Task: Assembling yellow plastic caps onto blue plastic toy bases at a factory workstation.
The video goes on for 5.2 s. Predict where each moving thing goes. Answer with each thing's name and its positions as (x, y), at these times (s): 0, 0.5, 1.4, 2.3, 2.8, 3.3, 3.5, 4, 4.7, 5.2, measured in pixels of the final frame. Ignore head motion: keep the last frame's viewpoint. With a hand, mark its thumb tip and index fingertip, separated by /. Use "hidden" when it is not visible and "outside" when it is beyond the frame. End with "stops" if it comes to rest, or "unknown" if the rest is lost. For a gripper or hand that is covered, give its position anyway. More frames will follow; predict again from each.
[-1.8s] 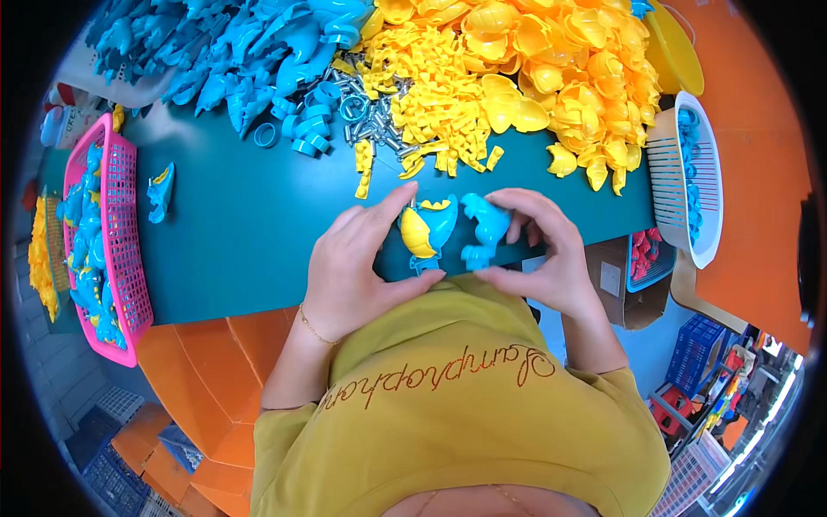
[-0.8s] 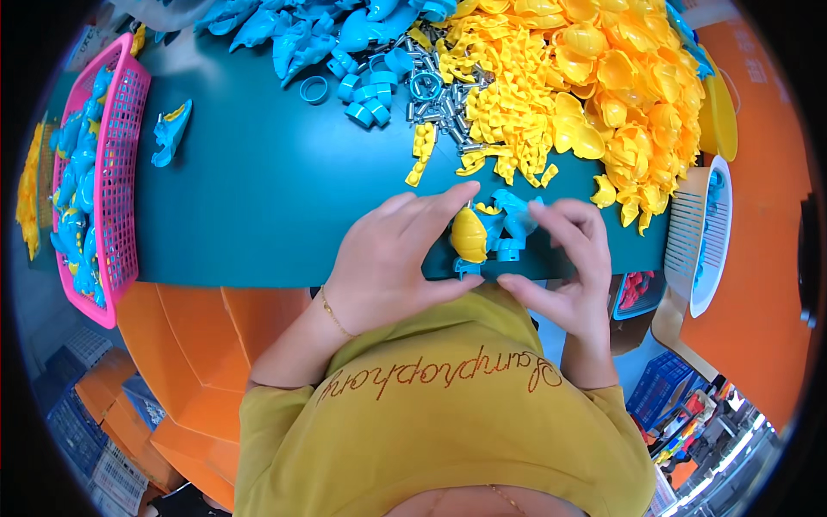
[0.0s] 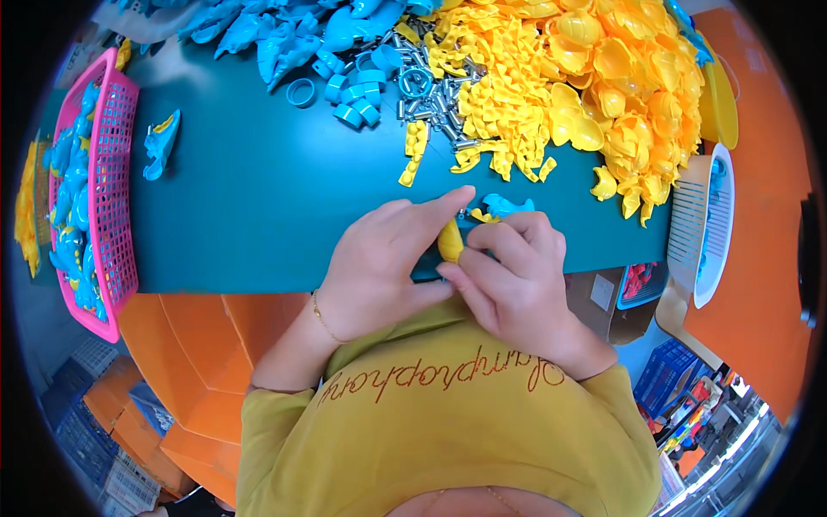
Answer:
blue toy half with yellow spine: (470, 235) (466, 235) (448, 228) (451, 243) (454, 240) (462, 231) (473, 247) (447, 265) (460, 264) (419, 253)
yellow belly cap: (451, 242) (434, 244) (428, 241) (435, 239) (440, 238) (448, 230) (467, 248) (467, 267) (442, 252) (425, 241)
blue toy half shell: (508, 211) (508, 211) (507, 200) (478, 238) (467, 235) (472, 227) (495, 246) (459, 252) (470, 249) (413, 267)
left hand: (449, 278)/(474, 196) (440, 277)/(452, 192) (443, 273)/(437, 187) (441, 278)/(447, 183) (450, 277)/(451, 179) (470, 269)/(455, 176) (470, 302)/(455, 197) (454, 304)/(446, 222) (451, 283)/(444, 256) (438, 274)/(420, 213)
right hand: (445, 272)/(459, 264) (435, 280)/(450, 271) (434, 273)/(448, 262) (470, 296)/(470, 231) (466, 295)/(462, 220) (457, 276)/(471, 219) (455, 280)/(491, 212) (462, 300)/(465, 220) (463, 273)/(459, 259) (454, 166)/(451, 126)

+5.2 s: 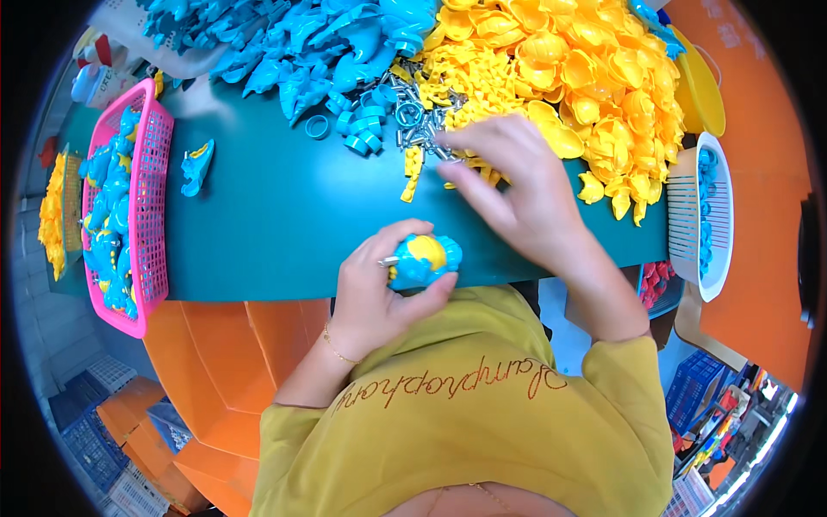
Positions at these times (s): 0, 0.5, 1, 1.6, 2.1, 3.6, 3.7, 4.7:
blue toy half with yellow spine: (423, 261) (359, 239) (395, 261) (400, 257) (400, 276) hidden hidden hidden
yellow belly cap: (428, 251) (352, 231) (388, 258) (395, 252) (397, 271) hidden hidden hidden
blue toy half shell: (416, 271) (357, 251) (389, 280) (390, 273) (398, 293) hidden hidden hidden
blue plastic ring: (410, 114) (428, 180) (455, 258) (450, 253) (444, 267) hidden hidden hidden
blue toy half with yellow spine: (196, 168) (196, 168) (196, 168) (196, 168) (196, 168) (211, 155) (210, 159) (446, 243)
yellow belly cap: hidden hidden hidden hidden hidden (556, 132) (555, 135) (472, 224)
left hand: (442, 281)/(422, 225) (372, 243)/(367, 206) (436, 285)/(393, 225) (436, 280)/(392, 221) (441, 295)/(392, 240) (216, 184)/(211, 176) (218, 187)/(213, 178) (446, 285)/(446, 193)
right hand: (446, 180)/(441, 147) (432, 204)/(419, 163) (442, 288)/(441, 234) (441, 290)/(457, 229) (446, 297)/(443, 265) (562, 164)/(564, 151) (562, 172)/(566, 161) (481, 251)/(473, 220)

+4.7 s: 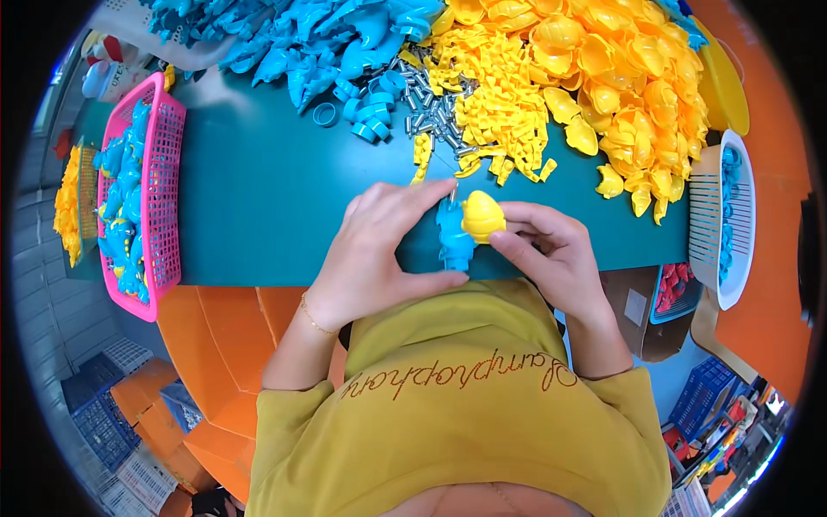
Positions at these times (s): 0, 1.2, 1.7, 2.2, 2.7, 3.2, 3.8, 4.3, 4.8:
blue toy half with yellow spine: (454, 235) (479, 227) (474, 238) (477, 235) (474, 237) (469, 238) (447, 226) (456, 231) (468, 245)
yellow belly cap: (482, 216) (463, 239) (454, 245) (455, 240) (454, 242) (450, 244) (412, 229) (431, 239) (452, 240)
blue toy half shell: hidden hidden hidden hidden hidden outside (613, 68) (533, 192) (476, 239)
left hand: (454, 279)/(453, 184) (467, 269)/(469, 193) (465, 281)/(468, 196) (469, 281)/(467, 195) (467, 279)/(466, 196) (465, 280)/(462, 198) (430, 262)/(425, 181) (453, 275)/(439, 188) (456, 277)/(459, 189)
right hand: (491, 244)/(483, 211) (472, 261)/(469, 233) (474, 266)/(477, 234) (579, 46)/(579, 35) outside outside outside (528, 245)/(534, 122) (473, 296)/(467, 215)

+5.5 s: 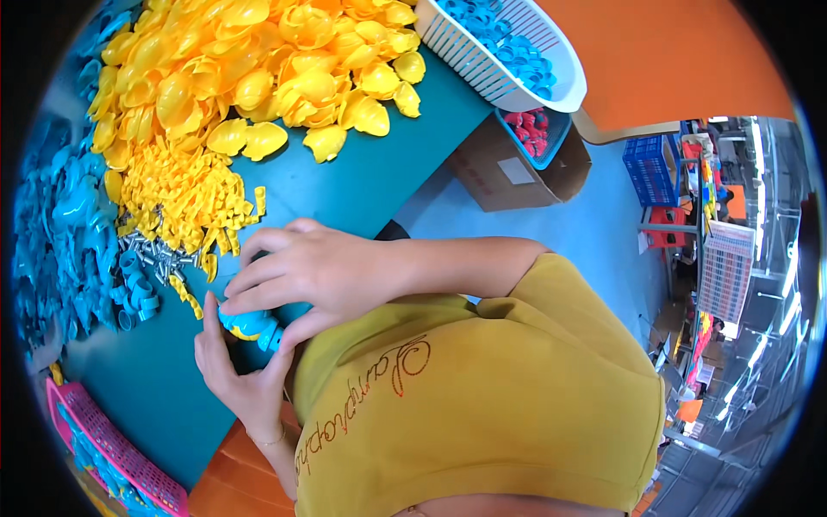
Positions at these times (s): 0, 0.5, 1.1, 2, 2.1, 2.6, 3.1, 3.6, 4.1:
blue toy half with yellow spine: (252, 326) (253, 331) (261, 325) (270, 326) (273, 330) (277, 335) (269, 340) (267, 348) (253, 376)
yellow belly cap: (242, 333) (243, 337) (251, 334) (267, 326) (271, 332) (271, 338) (271, 343) (271, 349) (250, 379)
blue toy half shell: (255, 319) (254, 323) (262, 317) (283, 340) (284, 346) (271, 328) (263, 328) (257, 349) (262, 391)
left hand: (286, 334)/(209, 295) (285, 334)/(206, 300) (291, 329)/(223, 299) (297, 362)/(240, 314) (298, 366)/(238, 321) (292, 350)/(259, 329) (290, 350)/(258, 345) (309, 340)/(252, 312) (273, 372)/(233, 347)
right hand: (295, 347)/(232, 317) (296, 347)/(238, 325) (286, 317)/(241, 311) (309, 341)/(252, 295) (314, 339)/(252, 298) (300, 340)/(253, 320) (285, 350)/(255, 338) (296, 372)/(232, 343) (289, 373)/(231, 353)

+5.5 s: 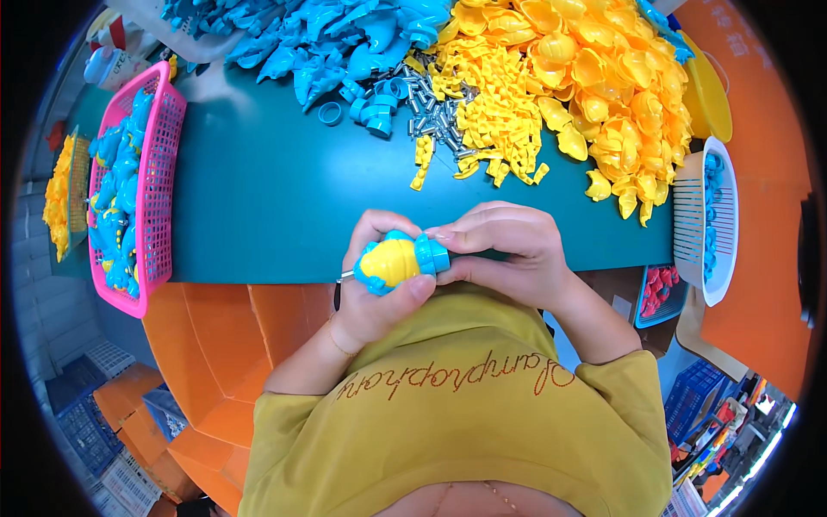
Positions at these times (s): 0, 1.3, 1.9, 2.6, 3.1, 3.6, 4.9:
blue toy half shell: hidden hidden (262, 102) (411, 258) (444, 232) (465, 251) (464, 253)
small yellow spine strip: hidden hidden hidden hidden hidden (510, 201) (474, 229)
left hand: (427, 283)/(402, 229) (220, 6)/outside (288, 103)/(269, 76) (416, 265)/(415, 229) (457, 275)/(434, 202) (459, 295)/(455, 218) (463, 300)/(459, 218)
right hand: (442, 280)/(435, 246) (441, 261)/(438, 249) (438, 264)/(438, 252) (511, 198)/(513, 188) (497, 162)/(497, 154) (511, 209)/(499, 177) (489, 242)/(488, 234)

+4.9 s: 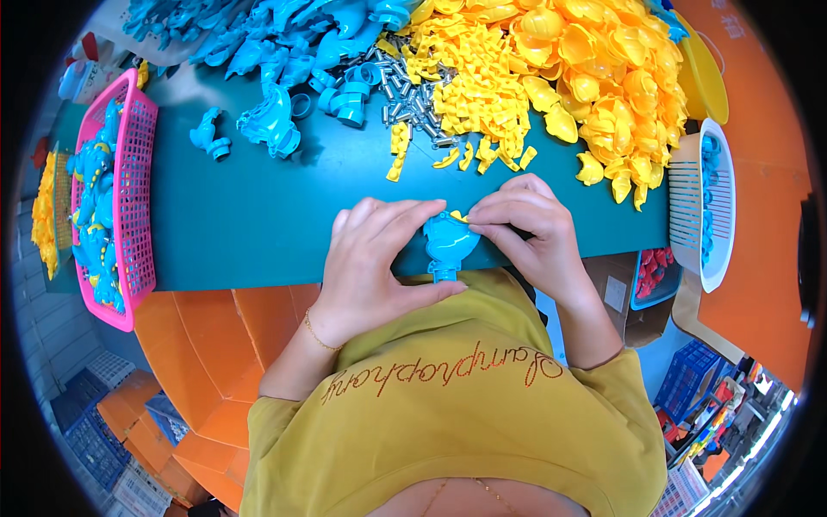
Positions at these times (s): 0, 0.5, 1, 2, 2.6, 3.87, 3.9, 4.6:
blue toy half shell: (448, 243) (446, 243) (452, 244) (452, 241) (454, 240) (173, 216) stops
small yellow spine strip: (459, 217) (456, 218) (465, 222) (468, 220) (469, 220) (171, 199) stops
blue toy half shell: (209, 134) (209, 134) (209, 134) (209, 134) (209, 134) (215, 154) (222, 157) (349, 222)
blue toy half shell: (266, 121) (266, 121) (266, 121) (266, 121) (266, 121) (333, 220) (349, 225) (408, 210)
blue toy half shell: (280, 134) (280, 134) (280, 134) (280, 134) (280, 134) (356, 246) (370, 251) (453, 220)
left hand: (450, 291)/(442, 206) (448, 287)/(443, 205) (446, 287)/(448, 207) (448, 290)/(442, 205) (450, 291)/(439, 201) (235, 153)/(215, 127) (241, 156)/(224, 134) (341, 242)/(304, 189)
right hand: (476, 229)/(474, 221) (486, 242)/(473, 230) (449, 149)/(452, 140) (466, 213)/(458, 207) (459, 213)/(446, 210) (355, 246)/(299, 206) (370, 257)/(315, 215) (443, 183)/(434, 137)

